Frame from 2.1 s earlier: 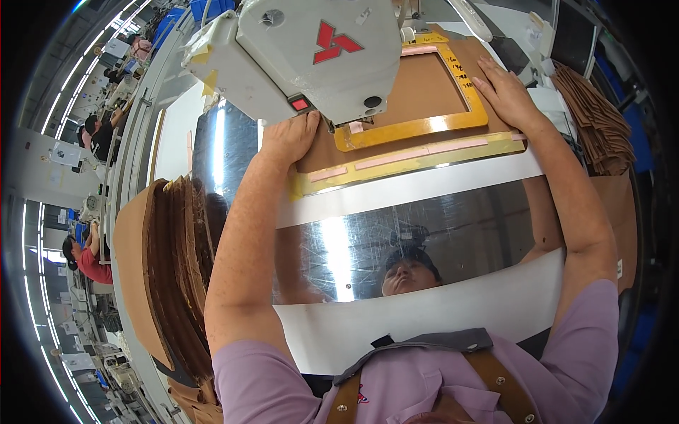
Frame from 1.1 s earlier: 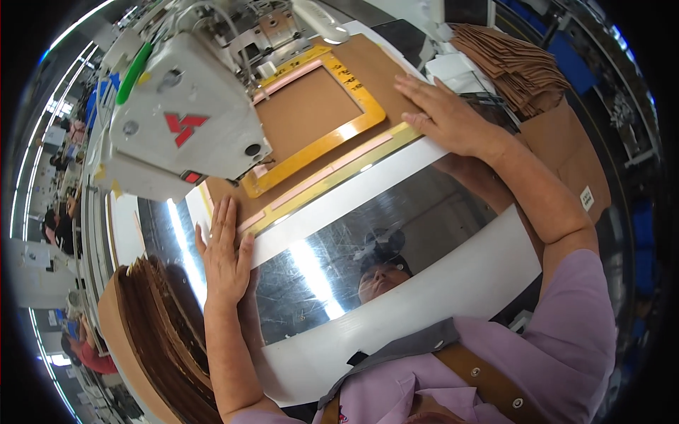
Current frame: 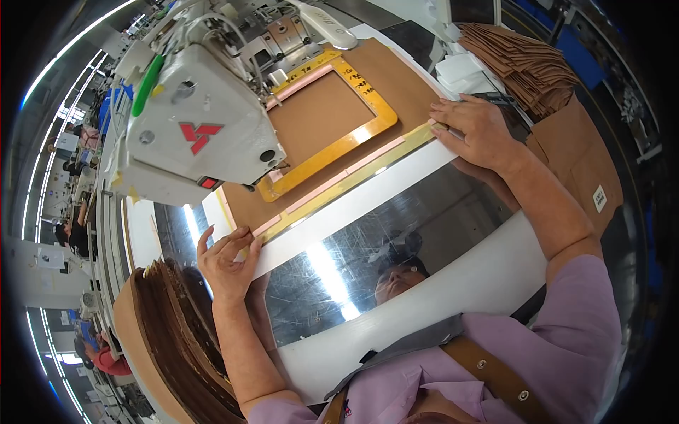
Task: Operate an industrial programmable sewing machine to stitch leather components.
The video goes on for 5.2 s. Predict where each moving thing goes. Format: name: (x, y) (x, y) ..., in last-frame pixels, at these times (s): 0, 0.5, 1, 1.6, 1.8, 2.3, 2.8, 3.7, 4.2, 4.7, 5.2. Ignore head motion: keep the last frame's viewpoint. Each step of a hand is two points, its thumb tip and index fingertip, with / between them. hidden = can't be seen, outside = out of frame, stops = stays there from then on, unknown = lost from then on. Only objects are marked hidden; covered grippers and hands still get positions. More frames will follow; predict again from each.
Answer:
small brown pocket piece with white label: hidden hidden hidden hidden hidden hidden (515, 48) (393, 178) (379, 206) (383, 210) (379, 204)
left hand: (256, 239)/(250, 237) (259, 232)/(246, 246) (259, 228)/(247, 238) (249, 213)/(233, 198) (238, 213)/(232, 212) (233, 214)/(230, 215) (231, 216)/(227, 217) (344, 196)/(321, 178) (337, 228)/(299, 189) (341, 225)/(324, 205) (291, 196)/(288, 195)
right hand: (438, 131)/(437, 117) (443, 120)/(441, 115) (441, 118)/(440, 114) (429, 109)/(432, 103) (436, 98)/(438, 95) (452, 65)/(458, 61) (511, 39)/(513, 37) (386, 237)/(388, 226) (372, 170)/(369, 155) (380, 165)/(383, 159) (365, 156)/(374, 149)

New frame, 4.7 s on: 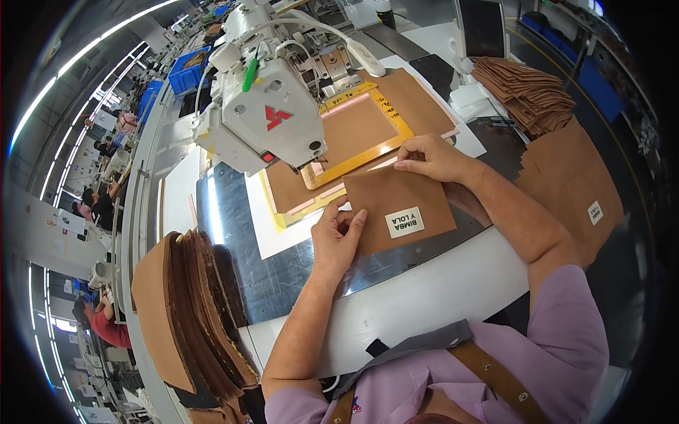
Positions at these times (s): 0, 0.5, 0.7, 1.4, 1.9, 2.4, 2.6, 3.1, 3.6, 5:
small brown pocket piece with white label: (398, 207) (395, 200) (383, 153) (353, 143) (350, 142) (351, 141) (352, 141) (351, 142) (348, 146) (350, 140)
left hand: (363, 215)/(350, 198) (324, 188)/(322, 188) (287, 172)/(285, 172) (312, 129)/(309, 130) (305, 131)/(301, 131) (302, 135)/(297, 135) (300, 135)/(295, 136) (305, 132)/(300, 133) (286, 147)/(287, 139) (314, 200)/(308, 182)
right hand: (399, 169)/(402, 166) (387, 160)/(395, 156) (372, 122)/(378, 118) (345, 112)/(350, 108) (367, 102)/(371, 99) (372, 97)/(377, 98) (373, 95)/(377, 96) (354, 110)/(354, 105) (317, 147)/(316, 132) (320, 149)/(314, 130)

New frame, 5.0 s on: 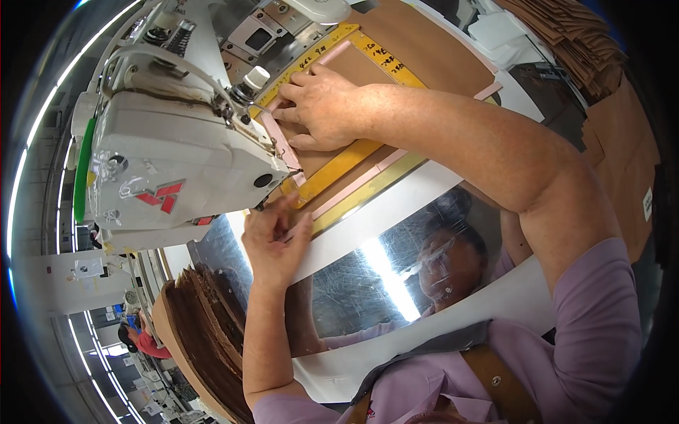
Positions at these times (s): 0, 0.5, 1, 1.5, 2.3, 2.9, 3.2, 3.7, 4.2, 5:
large brown fabric panel: (339, 119) (339, 119) (339, 119) (339, 119) (339, 119) (339, 119) (339, 119) (355, 145) (369, 173) (373, 184)
small brown pocket piece with white label: (332, 114) (336, 115) (335, 115) (329, 116) (333, 110) (331, 106) (338, 117) (356, 141) (371, 166) (377, 183)
left hand: (301, 216)/(288, 194) (332, 199)/(307, 174) (349, 201)/(309, 168) (356, 198)/(304, 166) (375, 189)/(313, 157) (372, 185)/(316, 161) (370, 202)/(322, 169) (371, 248)/(330, 206) (391, 278)/(345, 235) (366, 222)/(329, 179)
right hand: (293, 142)/(280, 113) (297, 144)/(280, 110) (302, 153)/(282, 111) (304, 157)/(280, 113) (309, 153)/(281, 109) (307, 149)/(288, 108) (299, 136)/(287, 116) (321, 150)/(298, 129) (338, 180)/(316, 156) (392, 199)/(365, 150)

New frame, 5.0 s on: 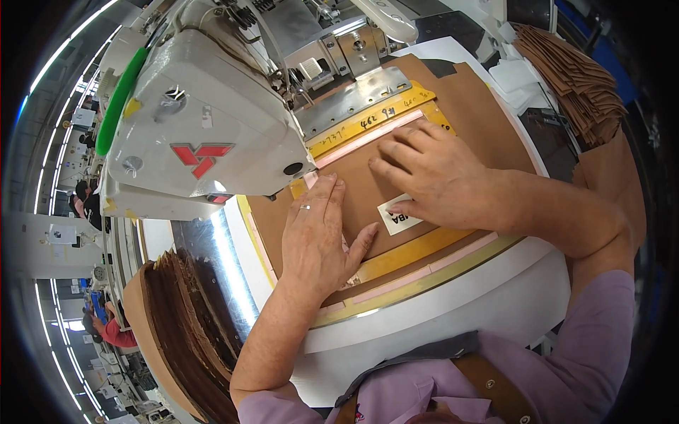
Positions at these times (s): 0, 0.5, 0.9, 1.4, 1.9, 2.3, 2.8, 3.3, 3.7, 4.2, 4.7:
large brown fabric panel: (384, 193) (387, 190) (385, 191) (367, 201) (378, 194) (378, 190) (377, 192) (361, 202) (318, 221) (301, 233) (296, 234)
small brown pocket piece with white label: (385, 193) (389, 188) (386, 189) (366, 201) (372, 198) (373, 195) (372, 197) (356, 206) (313, 224) (296, 235) (292, 237)
left hand: (369, 229)/(342, 182) (373, 229)/(342, 181) (365, 231)/(336, 186) (341, 243)/(315, 196) (347, 240)/(317, 189) (388, 216)/(367, 162) (399, 206)/(382, 157) (384, 210)/(373, 163) (356, 223)/(343, 171) (341, 245)/(330, 194) (347, 246)/(336, 202)
right hand: (396, 211)/(379, 161) (407, 205)/(400, 143) (410, 208)/(400, 144) (396, 216)/(388, 153) (407, 203)/(397, 145) (414, 204)/(397, 153) (423, 204)/(398, 155) (423, 230)/(410, 206) (404, 263)/(389, 249) (394, 271)/(380, 257) (391, 276)/(372, 257)

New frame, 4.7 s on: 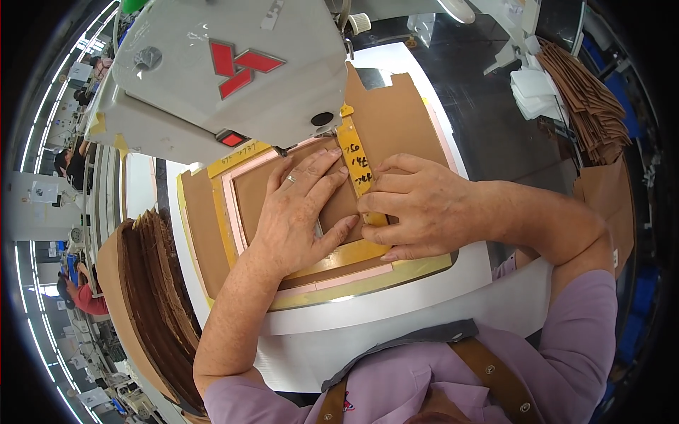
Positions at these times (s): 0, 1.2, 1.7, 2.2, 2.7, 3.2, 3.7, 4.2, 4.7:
large brown fabric panel: (301, 199) (292, 146) (285, 134) (283, 137) (277, 121) (343, 86) (370, 97) (578, 178) (575, 225)
small brown pocket piece with white label: (296, 201) (272, 152) (256, 149) (268, 146) (268, 146) (364, 93) (394, 100) (621, 229) hidden
left hand: (348, 220)/(343, 172) (332, 201)/(332, 168) (316, 180)/(308, 149) (198, 191)/(188, 180) (215, 193)/(201, 178) (255, 165)/(249, 167) (265, 187)/(258, 188) (529, 299)/(531, 301) (438, 278)/(434, 274)
right hand: (392, 257)/(376, 234) (376, 193)/(354, 155) (380, 165)/(370, 130) (395, 121)/(399, 82) (386, 118)/(394, 82) (437, 78)/(433, 87) (483, 95)/(479, 106) unknown

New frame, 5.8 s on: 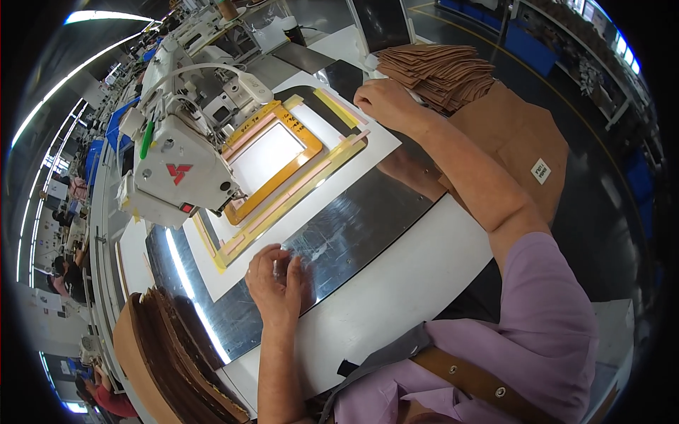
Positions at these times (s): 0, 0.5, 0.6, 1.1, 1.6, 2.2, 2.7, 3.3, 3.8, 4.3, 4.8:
thin white backing strip: hidden (370, 102) (368, 102) (371, 100) (311, 192) (286, 212) (283, 196) (280, 191) (284, 191) (284, 190) (292, 191)
left hand: (295, 260)/(284, 257) (306, 237)/(298, 235) (305, 237)/(297, 235) (302, 236)/(296, 234) (313, 200)/(303, 200) (265, 224)/(263, 235) (295, 231)/(274, 209) (296, 225)/(258, 203) (296, 223)/(259, 209) (298, 225)/(260, 205) (303, 213)/(263, 198)
right hand: (359, 104)/(361, 102) (375, 99)/(378, 94) (373, 98)/(374, 92) (378, 91)/(376, 90) (317, 183)/(318, 180) (310, 189)/(312, 182) (301, 180)/(302, 170) (309, 202)/(306, 164) (310, 199)/(311, 165) (312, 199)/(312, 161) (315, 182)/(321, 150)

